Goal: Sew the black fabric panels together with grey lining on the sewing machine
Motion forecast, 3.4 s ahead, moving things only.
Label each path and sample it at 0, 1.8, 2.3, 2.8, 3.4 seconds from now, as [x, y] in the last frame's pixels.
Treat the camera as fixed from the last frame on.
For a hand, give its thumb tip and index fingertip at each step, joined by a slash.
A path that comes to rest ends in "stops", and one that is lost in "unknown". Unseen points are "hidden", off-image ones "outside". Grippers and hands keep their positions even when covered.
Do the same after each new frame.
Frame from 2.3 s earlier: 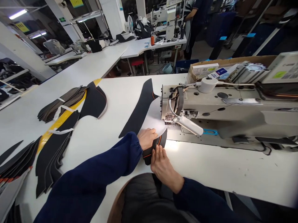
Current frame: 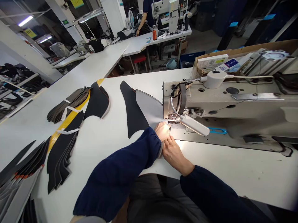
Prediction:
black fabric panels with grey lining: [145, 112] [141, 113] [141, 111] [142, 109] [141, 106]
left hand: [167, 131]/[168, 131] [168, 140]/[168, 137] [173, 137]/[172, 131] [165, 133]/[167, 131] [168, 128]/[169, 128]

